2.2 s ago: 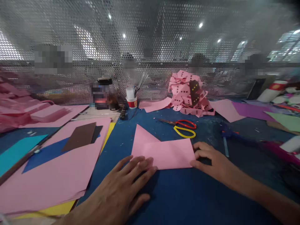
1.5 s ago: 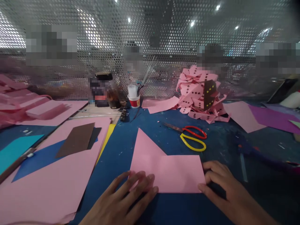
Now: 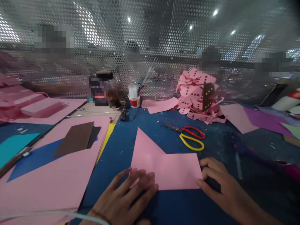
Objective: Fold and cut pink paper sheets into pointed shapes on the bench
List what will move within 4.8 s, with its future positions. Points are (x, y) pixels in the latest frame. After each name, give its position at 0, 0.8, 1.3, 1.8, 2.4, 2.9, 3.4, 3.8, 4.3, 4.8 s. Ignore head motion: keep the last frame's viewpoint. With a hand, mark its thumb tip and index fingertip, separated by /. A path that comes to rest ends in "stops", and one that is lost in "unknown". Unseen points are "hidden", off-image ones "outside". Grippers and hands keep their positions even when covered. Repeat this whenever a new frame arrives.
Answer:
left hand: (149, 214)/(157, 186) (154, 214)/(162, 183) (158, 216)/(166, 187) (157, 216)/(166, 189) (156, 217)/(165, 190) (155, 214)/(165, 191) stops
right hand: (199, 178)/(205, 186) (199, 180)/(205, 186) (205, 178)/(204, 175) (177, 203)/(169, 194) (178, 202)/(168, 193) (183, 203)/(174, 195) (189, 200)/(182, 197) (183, 187)/(181, 186) (194, 189)/(187, 183) (208, 189)/(198, 182)

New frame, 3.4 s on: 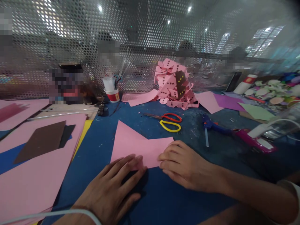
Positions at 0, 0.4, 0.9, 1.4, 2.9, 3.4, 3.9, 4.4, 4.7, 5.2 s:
left hand: (138, 190)/(147, 169) (137, 191)/(146, 169) (137, 190)/(147, 169) (137, 191)/(146, 169) (147, 163)/(147, 156) (143, 164)/(146, 159) (138, 166)/(143, 158) (135, 167)/(139, 160) (133, 167)/(135, 160) (133, 166)/(136, 156)
right hand: (166, 170)/(160, 169) (162, 163)/(160, 162) (172, 163)/(165, 159) (183, 160)/(174, 156) (166, 156)/(161, 159) stops

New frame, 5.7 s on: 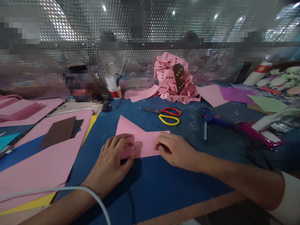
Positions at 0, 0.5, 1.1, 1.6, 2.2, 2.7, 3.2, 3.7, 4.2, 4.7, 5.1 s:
left hand: (130, 154)/(134, 146) (124, 155)/(129, 146) (118, 157)/(124, 146) (112, 158)/(123, 145) (122, 162)/(136, 156) (129, 167)/(140, 159) (125, 164)/(138, 159) (121, 164)/(134, 159) (117, 166)/(128, 161) (112, 167)/(122, 163) (105, 166)/(114, 163)

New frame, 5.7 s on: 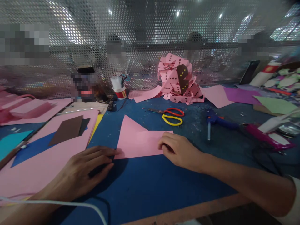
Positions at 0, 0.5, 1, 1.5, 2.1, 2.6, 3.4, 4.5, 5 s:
left hand: (110, 163)/(116, 163) (136, 169)/(147, 160) (138, 163)/(148, 157) (138, 163)/(148, 156) (138, 165)/(148, 157) (137, 166)/(147, 157) (137, 167)/(146, 157) (128, 156)/(131, 159) (133, 155)/(138, 137)
right hand: (165, 146)/(161, 149) (160, 155)/(152, 155) (159, 159)/(152, 157) (164, 158)/(159, 158) (169, 156)/(167, 160) (175, 151)/(175, 156) (179, 150)/(166, 150) (183, 149)/(166, 150) (173, 128)/(167, 126)

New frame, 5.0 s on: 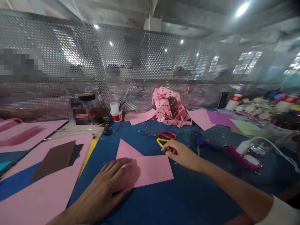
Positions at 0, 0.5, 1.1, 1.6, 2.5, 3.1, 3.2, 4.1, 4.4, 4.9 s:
folded pink paper sheet: (142, 167) (140, 167) (138, 163) (138, 161) (137, 161) (140, 155) (140, 154) (138, 171) (141, 176) (140, 180)
left hand: (130, 185)/(136, 164) (131, 180)/(135, 154) (114, 154)/(121, 146) (114, 154)/(124, 153) (118, 157)/(126, 156) (124, 151)/(127, 140) (127, 148)/(130, 138) (129, 149)/(134, 144) (134, 152)/(140, 149) (137, 161)/(147, 155)
right hand: (168, 153)/(163, 151) (150, 163)/(148, 155) (154, 157)/(151, 156) (160, 154)/(155, 156) (159, 155)/(154, 154) (163, 150)/(155, 148) (163, 150)/(155, 148) (158, 141)/(156, 140) (159, 146)/(156, 146) (157, 148)/(154, 148)

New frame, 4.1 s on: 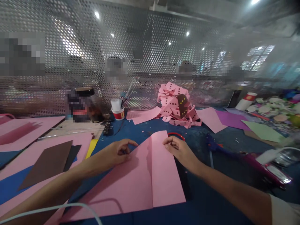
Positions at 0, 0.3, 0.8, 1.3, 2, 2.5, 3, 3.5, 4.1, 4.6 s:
folded pink paper sheet: (143, 181) (147, 189) (145, 193) (147, 193) (147, 192) (150, 193) (151, 193) (150, 195) stops
red and yellow handled scissors: (173, 135) (173, 135) (173, 135) (173, 135) (168, 139) (169, 135) stops
left hand: (132, 155)/(137, 147) (138, 158)/(145, 154) (142, 169)/(152, 161) (141, 158)/(144, 148) (146, 167)/(157, 158) (146, 171)/(155, 159) (146, 173)/(153, 157) (148, 172)/(153, 152) stops
right hand: (165, 145)/(164, 144) (166, 151)/(163, 151) (164, 154)/(161, 153) (162, 154)/(160, 156) (172, 141)/(170, 139) (166, 146)/(161, 137) (165, 145)/(162, 146) (166, 147)/(162, 147) (167, 150)/(162, 150) (167, 150)/(163, 150)

